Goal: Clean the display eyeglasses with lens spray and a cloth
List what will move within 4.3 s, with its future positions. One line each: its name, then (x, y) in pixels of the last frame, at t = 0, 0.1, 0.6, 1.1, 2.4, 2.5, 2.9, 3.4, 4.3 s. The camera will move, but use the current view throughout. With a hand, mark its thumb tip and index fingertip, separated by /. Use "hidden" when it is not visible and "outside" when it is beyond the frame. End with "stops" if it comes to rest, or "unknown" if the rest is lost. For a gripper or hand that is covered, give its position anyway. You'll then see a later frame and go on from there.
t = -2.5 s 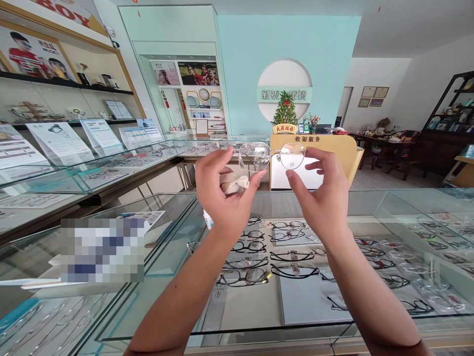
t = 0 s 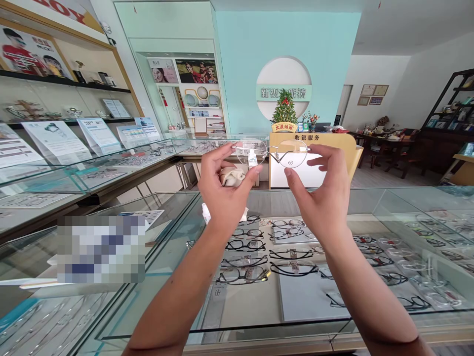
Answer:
thin metal round eyeglasses: (272, 152) (272, 152) (271, 152) (272, 152) (270, 153) (270, 153) (274, 156) (275, 159) (283, 184)
beige cleaning cloth: (233, 177) (233, 177) (232, 177) (232, 177) (231, 182) (231, 181) (235, 183) (235, 182) (241, 189)
left hand: (262, 169)/(231, 147) (261, 168)/(232, 147) (261, 168)/(231, 148) (262, 169)/(232, 148) (260, 171)/(225, 149) (261, 172)/(226, 150) (263, 174)/(231, 153) (267, 175)/(237, 156) (272, 191)/(263, 162)
right hand: (288, 170)/(307, 150) (288, 170)/(307, 150) (288, 170)/(306, 149) (289, 170)/(307, 150) (300, 165)/(304, 151) (302, 164)/(305, 152) (317, 154)/(311, 158) (314, 156)/(314, 158) (286, 184)/(287, 189)

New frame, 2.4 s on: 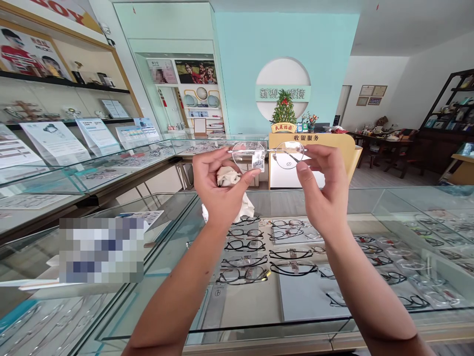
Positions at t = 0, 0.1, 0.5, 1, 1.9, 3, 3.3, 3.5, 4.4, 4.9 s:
thin metal round eyeglasses: (270, 153) (270, 153) (273, 157) (275, 159) (283, 184) (284, 186) (297, 216) (301, 227) hidden hidden
beige cleaning cloth: (231, 182) (231, 182) (235, 184) (235, 182) (241, 189) (252, 220) (283, 217) (292, 231) (290, 233) (288, 235)
left hand: (260, 171)/(225, 150) (261, 172)/(226, 150) (263, 174)/(231, 153) (266, 176)/(237, 157) (272, 192)/(262, 162) (282, 189)/(277, 194) (282, 220)/(283, 225) (282, 229)/(285, 235) unknown
right hand: (299, 166)/(304, 151) (302, 164)/(304, 152) (316, 155)/(310, 158) (313, 156)/(313, 158) (286, 184)/(287, 189) (285, 180)/(290, 191) (285, 170)/(303, 189) (283, 173)/(314, 190) (278, 175)/(286, 194) (281, 179)/(303, 197)

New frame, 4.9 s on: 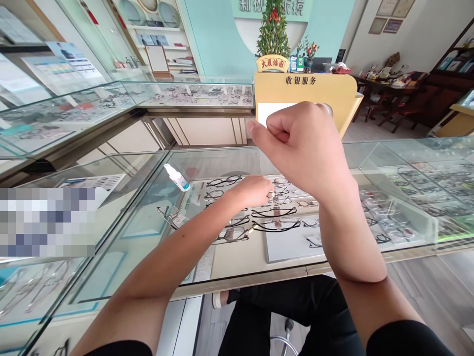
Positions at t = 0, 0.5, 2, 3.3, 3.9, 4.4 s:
black-rimmed eyeglasses: hidden hidden (237, 106) (244, 112) (212, 88) (193, 85)
beige cleaning cloth: (270, 195) (260, 165) hidden hidden hidden hidden
left hand: (267, 199)/(265, 199) (267, 167)/(265, 168) (237, 110)/(232, 124) (241, 119)/(236, 128) (208, 91)/(207, 111) (198, 88)/(205, 109)
right hand: (252, 125)/(283, 152) (255, 117)/(273, 135) (256, 117)/(257, 129) (263, 113)/(268, 83) (268, 126)/(260, 136) (254, 134)/(264, 155)

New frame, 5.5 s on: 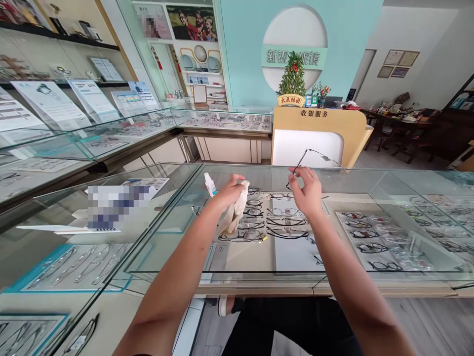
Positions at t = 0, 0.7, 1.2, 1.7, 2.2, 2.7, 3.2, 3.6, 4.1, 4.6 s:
black-rimmed eyeglasses: (300, 170) (298, 170) (297, 170) (274, 181) (267, 185) (273, 182) (278, 178) stops
small white spray bottle: (210, 185) (210, 180) (211, 169) (240, 183) (249, 191) (253, 192) (247, 187) (224, 174) (221, 182) (223, 179)
left hand: (246, 186)/(245, 179) (216, 180)/(199, 170) (218, 173)/(214, 168) (224, 158)/(238, 187) (255, 176)/(254, 196) (258, 179)/(256, 200) (248, 172)/(251, 193) (230, 180)/(228, 176) (227, 188)/(222, 179) (252, 195)/(247, 191)
right hand: (292, 174)/(288, 172) (296, 174)/(289, 177) (295, 173)/(287, 178) (274, 182)/(268, 191) (267, 186)/(262, 198) (273, 181)/(267, 192) (279, 177)/(271, 185) stops

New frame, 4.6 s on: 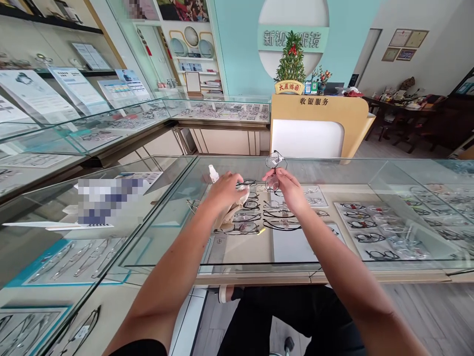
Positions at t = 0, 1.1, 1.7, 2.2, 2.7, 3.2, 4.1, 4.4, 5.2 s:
black-rimmed eyeglasses: (274, 170) (272, 173) (261, 181) (260, 182) (263, 180) (263, 180) (261, 181) (260, 182) (260, 186)
beige cleaning cloth: (236, 204) (237, 185) (238, 184) (243, 184) (246, 183) (242, 188) (251, 184) (250, 183) (255, 175)
left hand: (248, 189)/(243, 185) (234, 175)/(239, 161) (252, 170)/(242, 168) (254, 171)/(244, 173) (247, 168)/(241, 173) (249, 172)/(247, 167) (255, 173)/(246, 177) (259, 173)/(255, 191) (261, 179)/(254, 183)
right hand: (275, 168)/(268, 177) (271, 172)/(264, 181) (261, 181)/(256, 193) (259, 184)/(258, 197) (262, 182)/(260, 195) (263, 182)/(259, 194) (260, 184)/(259, 198) (259, 185)/(258, 198) (260, 188)/(257, 199)

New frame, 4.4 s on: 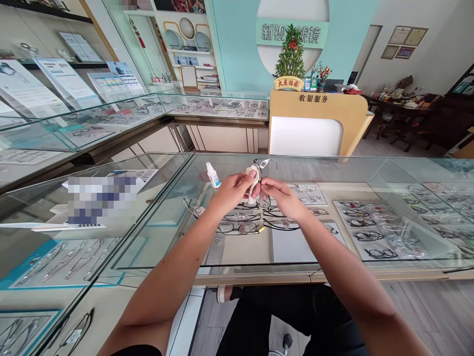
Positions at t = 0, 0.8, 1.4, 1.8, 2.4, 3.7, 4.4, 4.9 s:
black-rimmed eyeglasses: (260, 181) (259, 185) (258, 184) (260, 184) (261, 183) (260, 182) (271, 169) (269, 170)
beige cleaning cloth: (252, 183) (258, 174) (254, 174) (256, 173) (258, 173) (253, 173) (264, 192) (265, 191)
left hand: (259, 171)/(254, 190) (261, 178)/(254, 182) (252, 166)/(253, 184) (262, 181)/(258, 178) (261, 174)/(256, 187) (250, 166)/(249, 180) (260, 174)/(270, 183) unknown
right hand: (259, 184)/(258, 197) (260, 187)/(257, 199) (257, 187)/(255, 201) (261, 186)/(258, 197) (261, 184)/(259, 194) (260, 184)/(256, 196) (272, 173)/(264, 176) (270, 174)/(259, 173)

